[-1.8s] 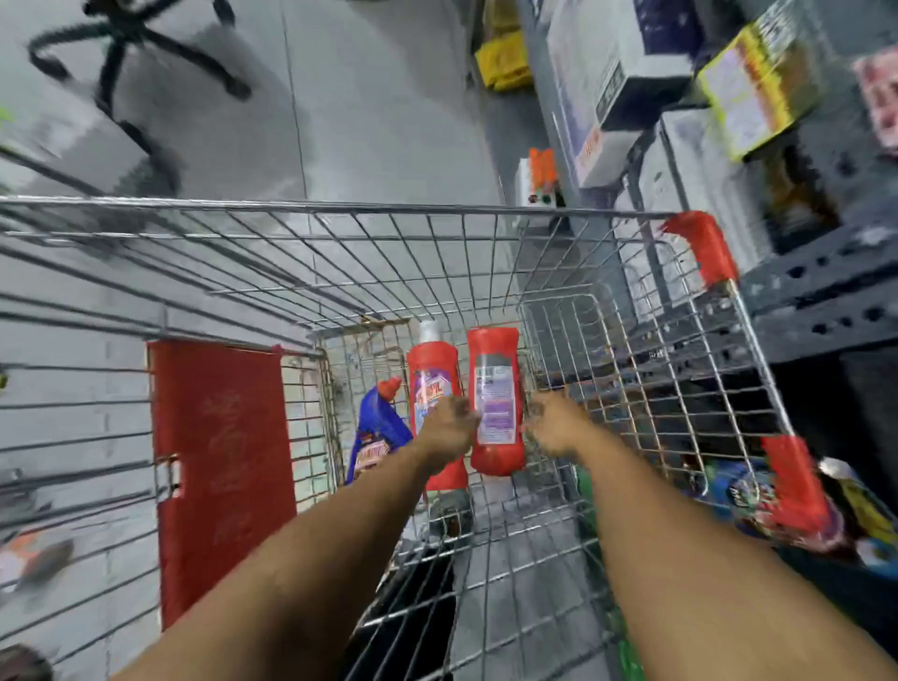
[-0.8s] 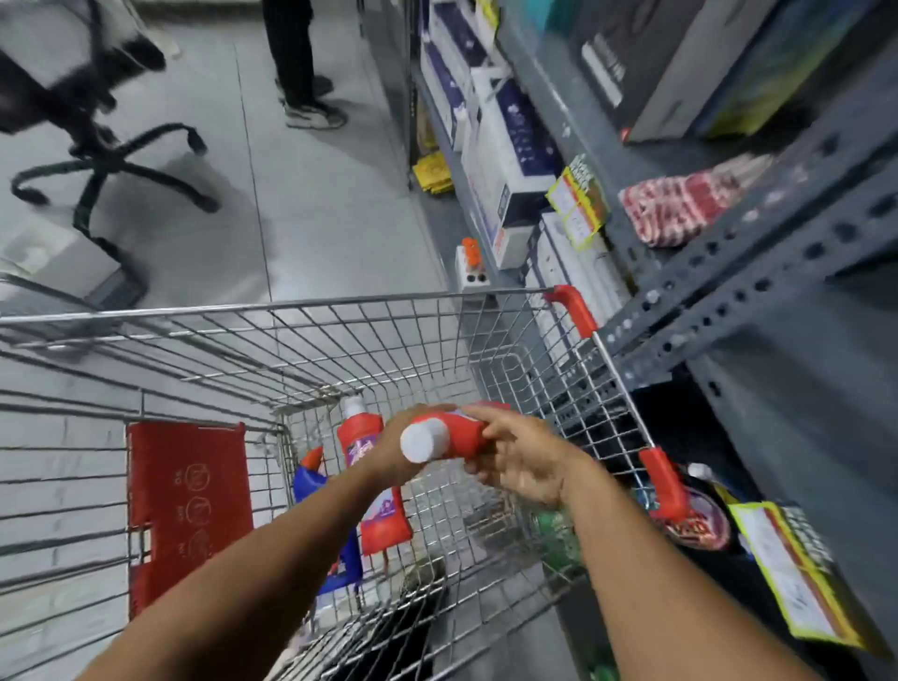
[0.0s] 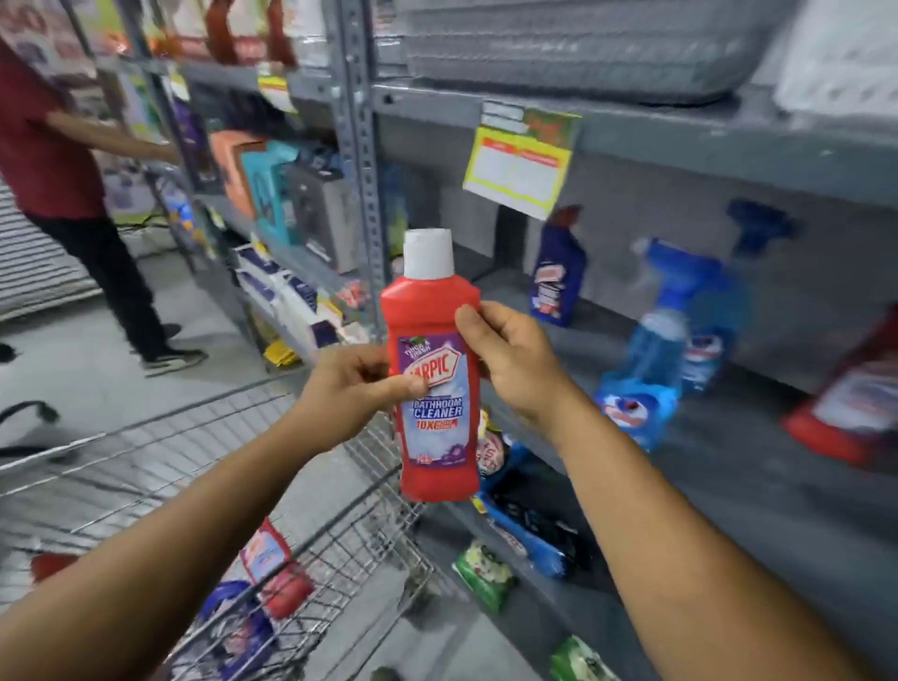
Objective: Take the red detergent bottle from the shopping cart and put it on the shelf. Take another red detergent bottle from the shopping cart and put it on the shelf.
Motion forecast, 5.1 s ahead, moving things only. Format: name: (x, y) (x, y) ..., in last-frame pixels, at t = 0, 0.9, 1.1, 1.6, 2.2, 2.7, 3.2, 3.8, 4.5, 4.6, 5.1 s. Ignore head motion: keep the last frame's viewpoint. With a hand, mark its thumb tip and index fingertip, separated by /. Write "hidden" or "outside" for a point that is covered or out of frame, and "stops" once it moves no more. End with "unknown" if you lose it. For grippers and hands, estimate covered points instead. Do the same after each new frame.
red Harpic bottle with white cap: (434, 376) outside outside outside stops
red Harpic bottle with white cap: (274, 566) (274, 566) (274, 566) (274, 566) (274, 566) (275, 555) (283, 543) (318, 411) (874, 545) outside outside
left hand: (430, 395)/(429, 373) outside outside (617, 504)/(615, 471) (238, 543)/(230, 542) (300, 581)/(291, 602) (317, 572)/(299, 582) (328, 493)/(317, 461) (776, 641)/(786, 571) (826, 650)/(839, 584) (891, 634)/(877, 555)
right hand: (455, 312)/(440, 323) outside outside unknown

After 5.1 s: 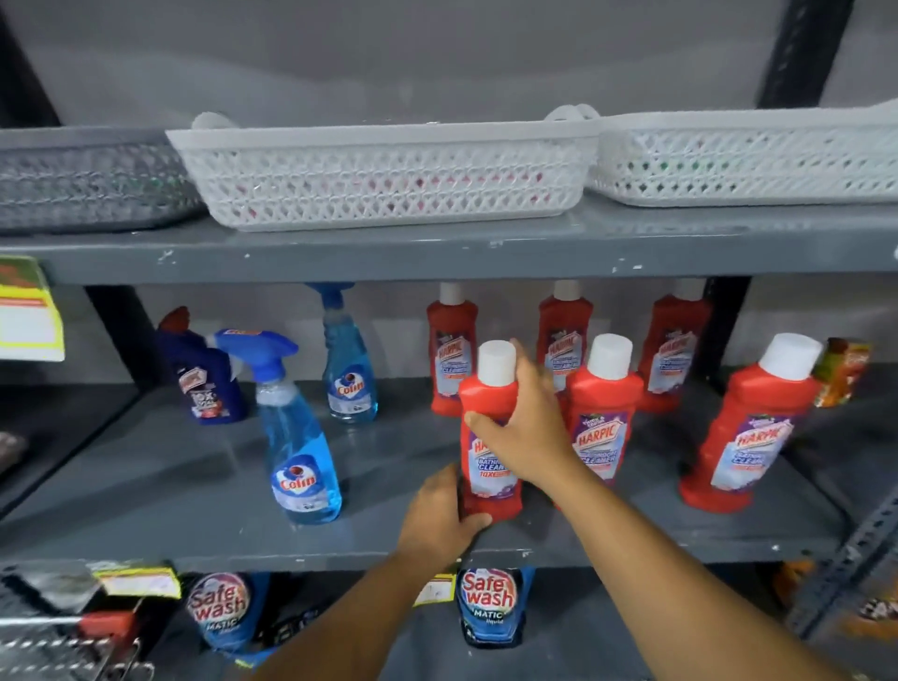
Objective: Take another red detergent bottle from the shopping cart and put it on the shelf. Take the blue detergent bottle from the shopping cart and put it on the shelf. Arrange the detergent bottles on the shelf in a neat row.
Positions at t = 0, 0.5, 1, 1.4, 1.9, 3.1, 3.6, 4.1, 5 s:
red Harpic bottle with white cap: (491, 437) hidden hidden hidden hidden (453, 493) stops
dark blue Harpic bottle with red cap: outside outside outside outside outside (134, 468) (170, 464) (127, 470) (107, 480)
left hand: (490, 515)/(469, 469) outside outside outside outside (154, 552)/(127, 518) (168, 527)/(163, 508) (88, 533)/(114, 506) (257, 536)/(274, 472)
right hand: (469, 416)/(503, 351) (125, 519)/(113, 478) outside outside outside (132, 466)/(131, 410) (176, 484)/(209, 426) (141, 519)/(166, 502) (312, 523)/(333, 488)

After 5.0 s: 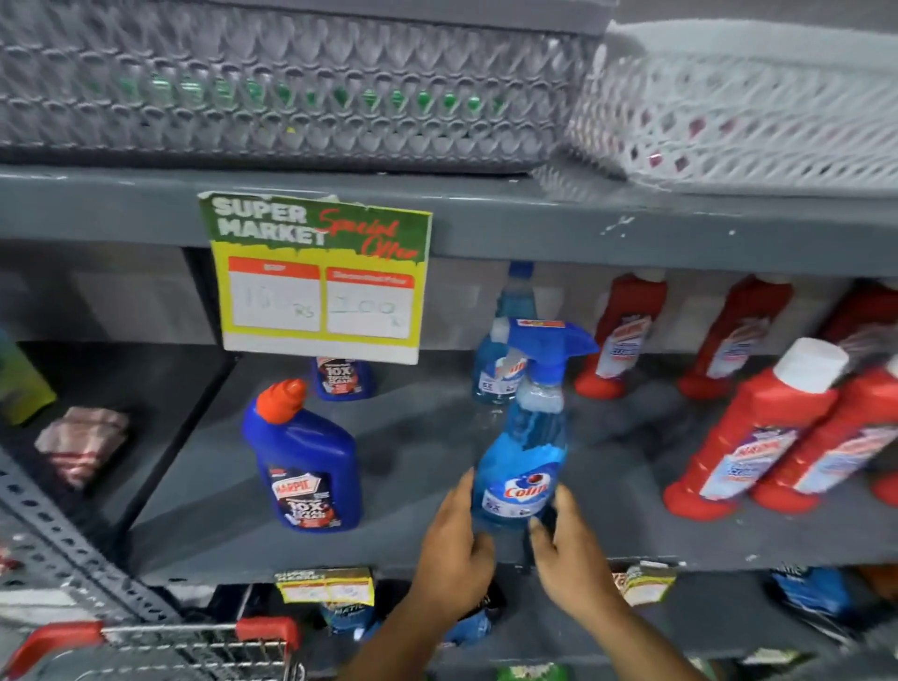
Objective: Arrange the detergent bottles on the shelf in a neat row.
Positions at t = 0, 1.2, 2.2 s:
red Harpic bottle with white cap: (754, 438) (709, 439) (731, 439)
light blue Colin spray bottle: (526, 442) (461, 453) (461, 453)
left hand: (479, 535)/(479, 463) (672, 548)/(638, 463) outside
right hand: (531, 521)/(539, 481) (682, 532)/(686, 483) outside

